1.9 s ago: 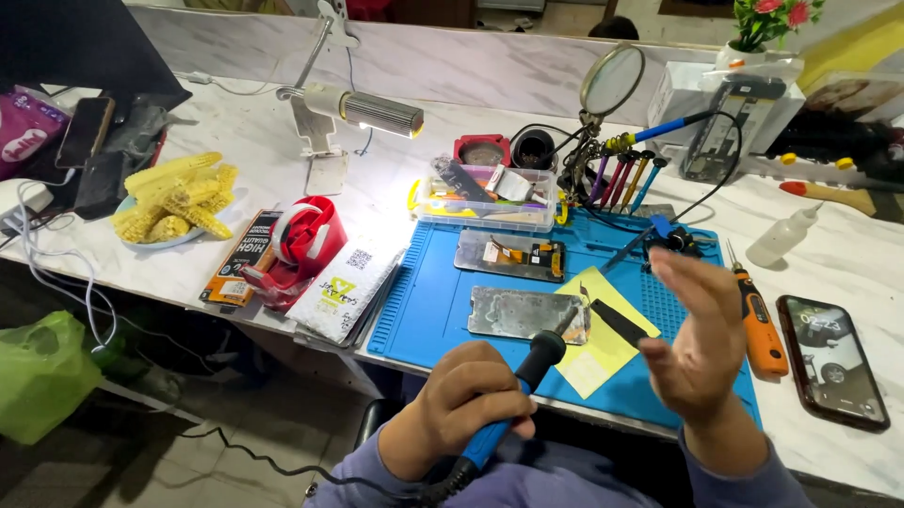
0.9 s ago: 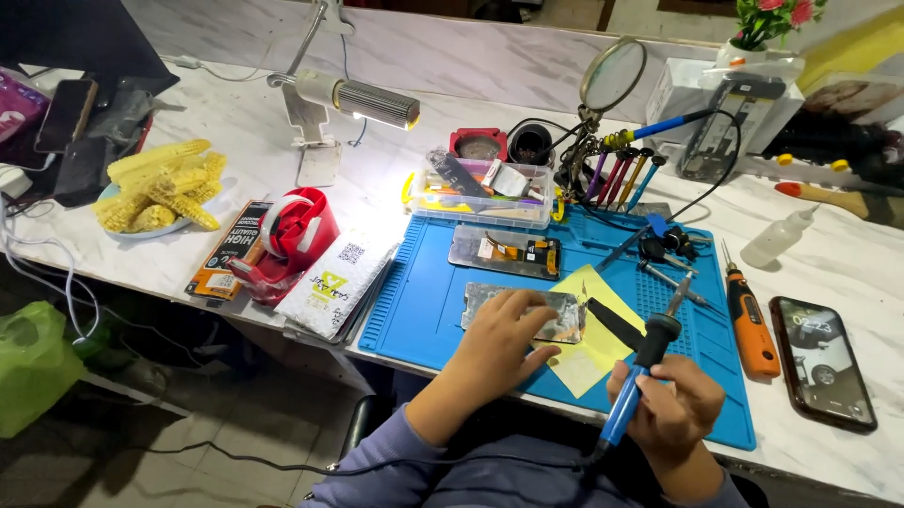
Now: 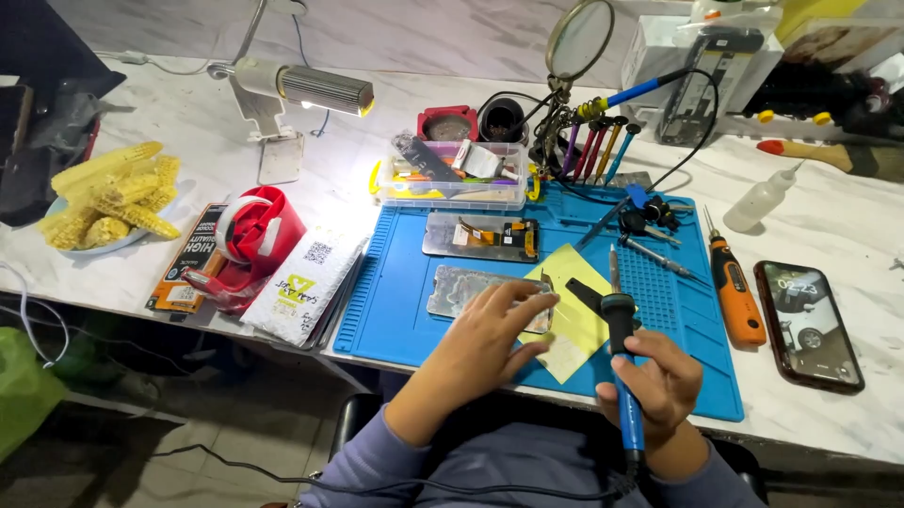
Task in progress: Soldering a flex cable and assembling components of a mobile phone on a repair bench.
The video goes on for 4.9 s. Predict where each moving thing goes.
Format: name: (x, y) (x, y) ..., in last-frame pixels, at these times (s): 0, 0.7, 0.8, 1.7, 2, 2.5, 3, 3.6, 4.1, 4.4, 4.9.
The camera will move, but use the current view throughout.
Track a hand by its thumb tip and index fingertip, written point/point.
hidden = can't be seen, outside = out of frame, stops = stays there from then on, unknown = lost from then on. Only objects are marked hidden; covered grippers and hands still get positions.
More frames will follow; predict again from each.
blue soldering iron with black grip: (623, 356) (623, 352) (620, 354) (586, 363) (583, 368) (580, 372) (577, 372) (590, 369) (607, 365) (601, 367) (597, 367)
silver-backed phone screen with orange flex cable: (483, 298) (469, 288) (465, 285) (456, 285) (456, 285) (456, 282) (453, 281) (455, 279) (450, 277) (435, 288) (438, 311)
left hand: (552, 342)/(556, 299) (503, 296)/(505, 279) (495, 297)/(497, 276) (498, 305)/(483, 304) (498, 307)/(494, 291) (498, 297)/(497, 285) (489, 295)/(497, 274) (500, 318)/(508, 248) (493, 313)/(506, 245) (420, 293)/(344, 245) (401, 273)/(378, 251)
right hand: (605, 389)/(617, 365) (623, 362)/(621, 353) (620, 360)/(617, 352) (591, 369)/(587, 366) (587, 372)/(583, 370) (588, 390)/(585, 382) (580, 378)/(578, 374) (595, 388)/(593, 379) (616, 391)/(611, 375) (604, 392)/(605, 376) (599, 394)/(603, 380)

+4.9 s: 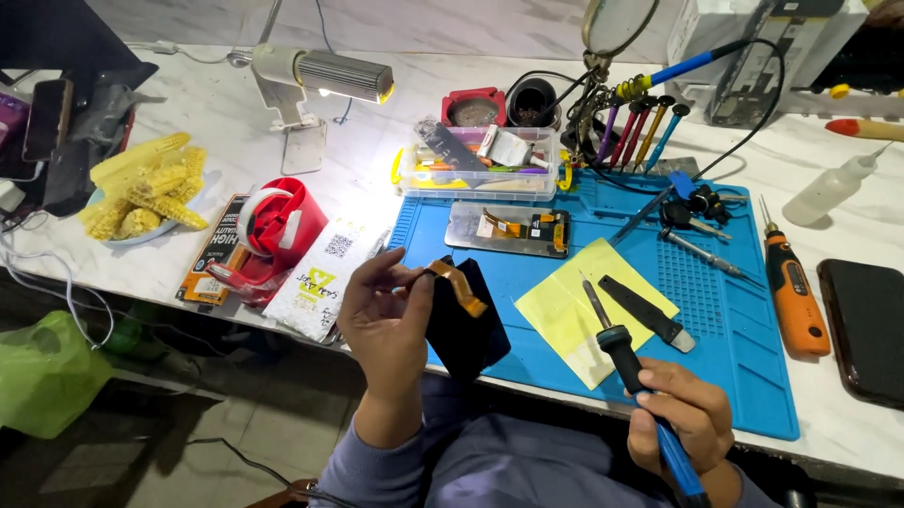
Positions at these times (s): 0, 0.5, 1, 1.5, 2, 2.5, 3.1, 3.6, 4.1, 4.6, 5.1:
blue soldering iron with black grip: (637, 384) (637, 387) (637, 389) (640, 392) (627, 427) (618, 423) (642, 396) (615, 383) (608, 383) (605, 377) (603, 374)
silver-backed phone screen with orange flex cable: (463, 319) (466, 333) (494, 291) (498, 302) (488, 261) (527, 269) (482, 287) (488, 289) stops
left hand: (424, 278)/(400, 255) (445, 337)/(447, 353) (473, 283)/(485, 281) (506, 307)/(447, 282) (509, 311)/(503, 321) (521, 297)/(516, 314) (535, 313)/(538, 306) (526, 310)/(527, 300) (514, 305)/(511, 289) (514, 303)/(509, 290) (517, 315)/(509, 289)
right hand: (639, 414)/(643, 399) (641, 413)/(645, 397) (641, 418)/(643, 399) (642, 427)/(648, 406) (637, 482)/(636, 439) (633, 474)/(623, 431) (628, 423)/(652, 408) (608, 392)/(617, 375) (603, 387)/(604, 375) (599, 380)/(601, 368) (596, 377)/(600, 367)

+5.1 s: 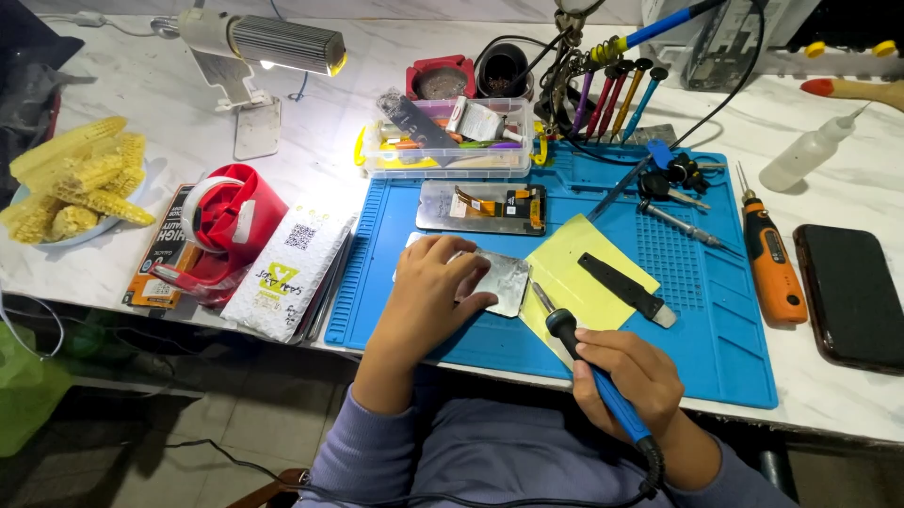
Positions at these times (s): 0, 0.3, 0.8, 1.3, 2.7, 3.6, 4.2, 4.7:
blue soldering iron with black grip: (583, 358) (598, 336) (601, 276) (561, 212) (530, 171) (546, 178) (549, 183) (547, 188)
left hand: (493, 300)/(483, 272) (486, 310)/(483, 272) (488, 299)/(484, 267) (490, 299)/(486, 265) (487, 301)/(489, 274) (472, 255)/(469, 242) (497, 241)/(488, 231) (501, 258)/(501, 233)
right hand: (576, 362)/(580, 351) (587, 359)/(585, 333) (577, 279)/(584, 269) (547, 192)/(562, 208) (503, 161)/(527, 180) (525, 162)/(547, 184) (525, 167)/(550, 191) (524, 170)/(546, 195)

